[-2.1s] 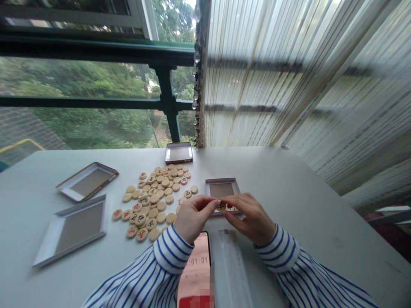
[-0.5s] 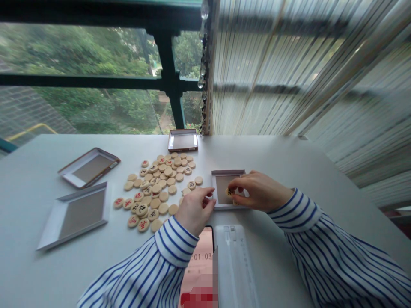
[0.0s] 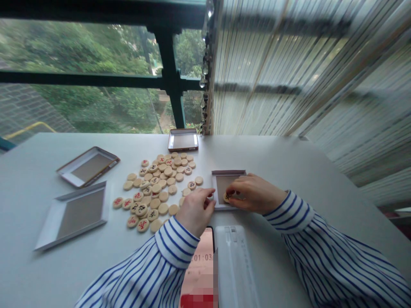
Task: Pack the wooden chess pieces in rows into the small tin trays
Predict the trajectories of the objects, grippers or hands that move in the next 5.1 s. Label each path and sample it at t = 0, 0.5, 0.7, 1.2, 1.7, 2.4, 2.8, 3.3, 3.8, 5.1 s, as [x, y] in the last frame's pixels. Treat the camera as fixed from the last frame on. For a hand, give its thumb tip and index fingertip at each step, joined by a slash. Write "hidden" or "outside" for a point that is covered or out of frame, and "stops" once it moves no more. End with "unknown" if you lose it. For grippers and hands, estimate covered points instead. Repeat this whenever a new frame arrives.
right hand: [231, 199]/[228, 196] [230, 201]/[228, 197] [231, 202]/[228, 198] [232, 203]/[229, 199] [230, 199]/[222, 197] [231, 202]/[227, 205] [231, 203]/[226, 206] [232, 202]/[227, 206] [232, 201]/[225, 203] [242, 198]/[237, 199]

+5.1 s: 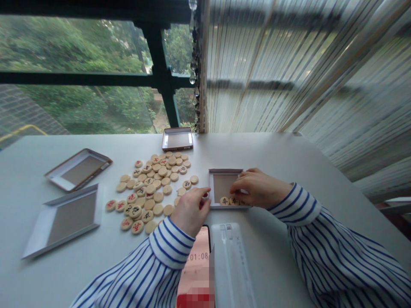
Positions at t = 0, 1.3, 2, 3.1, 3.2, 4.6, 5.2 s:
left hand: [207, 200]/[212, 190] [208, 200]/[212, 190] [208, 200]/[212, 190] [207, 197]/[210, 188] [200, 191]/[202, 182] [117, 218]/[121, 207] [120, 225]/[121, 213]
right hand: [237, 195]/[233, 197] [241, 194]/[236, 198] [251, 179]/[243, 173] [254, 203]/[251, 185] [259, 198]/[256, 183] [223, 208]/[217, 203] [168, 213]/[166, 212]

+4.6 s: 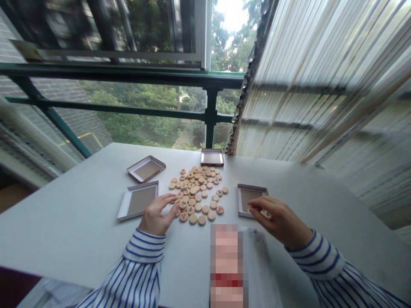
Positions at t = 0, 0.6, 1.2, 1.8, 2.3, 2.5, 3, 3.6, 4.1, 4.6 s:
round wooden chess piece with black character: [191, 210] [191, 210] [191, 210] [191, 210] [191, 210] [192, 209] [198, 204] [213, 204] [230, 207] [240, 204]
left hand: [177, 204]/[178, 198] [175, 211]/[177, 203] [176, 212]/[180, 205] [176, 211]/[180, 205] [176, 212]/[180, 205] [176, 212]/[180, 206] [177, 212]/[180, 206] [186, 211]/[189, 205] [212, 206]/[211, 200] [237, 200]/[236, 195]
right hand: [254, 210]/[248, 207] [211, 208]/[207, 209] [193, 210]/[193, 209] [193, 212]/[192, 209] [193, 212]/[192, 209] [193, 214]/[193, 209] [201, 208]/[198, 203] [217, 207]/[214, 202] [233, 212]/[229, 206] [245, 210]/[240, 204]

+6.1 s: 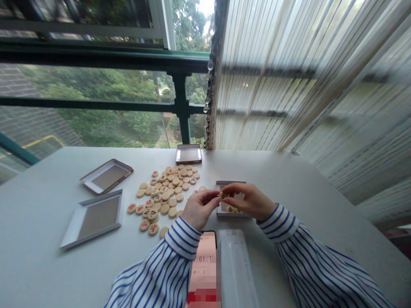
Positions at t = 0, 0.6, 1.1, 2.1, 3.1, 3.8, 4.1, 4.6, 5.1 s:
round wooden chess piece with black character: [222, 195] [223, 197] [224, 196] [222, 206] stops
left hand: [222, 199]/[222, 193] [222, 199]/[222, 195] [218, 196]/[219, 193] [216, 205]/[218, 199] [216, 209]/[219, 201] stops
right hand: [225, 201]/[221, 195] [225, 196]/[220, 196] [227, 201]/[220, 195] [223, 208]/[222, 205] [224, 203]/[220, 203] [225, 207]/[221, 208] stops

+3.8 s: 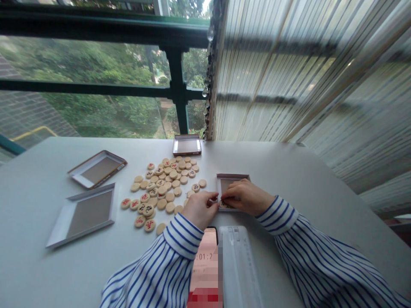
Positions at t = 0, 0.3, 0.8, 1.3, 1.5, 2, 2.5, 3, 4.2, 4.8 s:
left hand: [217, 204]/[220, 194] [217, 204]/[220, 194] [217, 204]/[220, 194] [217, 204]/[220, 194] [218, 204]/[220, 195] [217, 204]/[220, 194] [215, 198]/[217, 191] [202, 182]/[201, 179] [133, 181]/[135, 175] [138, 186]/[143, 180]
right hand: [226, 202]/[222, 202] [225, 202]/[222, 204] [225, 202]/[222, 204] [225, 202]/[222, 203] [226, 202]/[222, 204] [230, 190]/[227, 191] [243, 174]/[238, 174] [247, 173]/[242, 172] [226, 186]/[220, 185] [167, 185]/[169, 182]

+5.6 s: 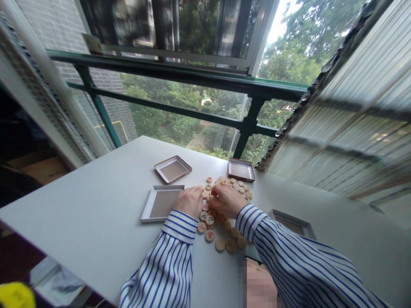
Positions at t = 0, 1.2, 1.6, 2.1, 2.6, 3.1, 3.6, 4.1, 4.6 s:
round wooden chess piece with black character: [211, 202] [214, 192] [224, 194] [244, 207] [262, 218] [278, 220] [285, 220] [282, 223] [280, 226]
left hand: [202, 195]/[206, 192] [206, 191]/[210, 187] [218, 194]/[219, 189] [239, 205]/[238, 200] [261, 218]/[258, 211] [276, 218]/[273, 213] [287, 219]/[283, 215] [285, 223]/[282, 217] [283, 227]/[281, 221]
right hand: [211, 200]/[213, 196] [218, 197]/[218, 193] [227, 200]/[228, 195] [247, 213]/[248, 207] [266, 226]/[268, 218] [284, 230]/[284, 221] [288, 227]/[289, 219] [283, 231]/[284, 223] [284, 229]/[283, 226]

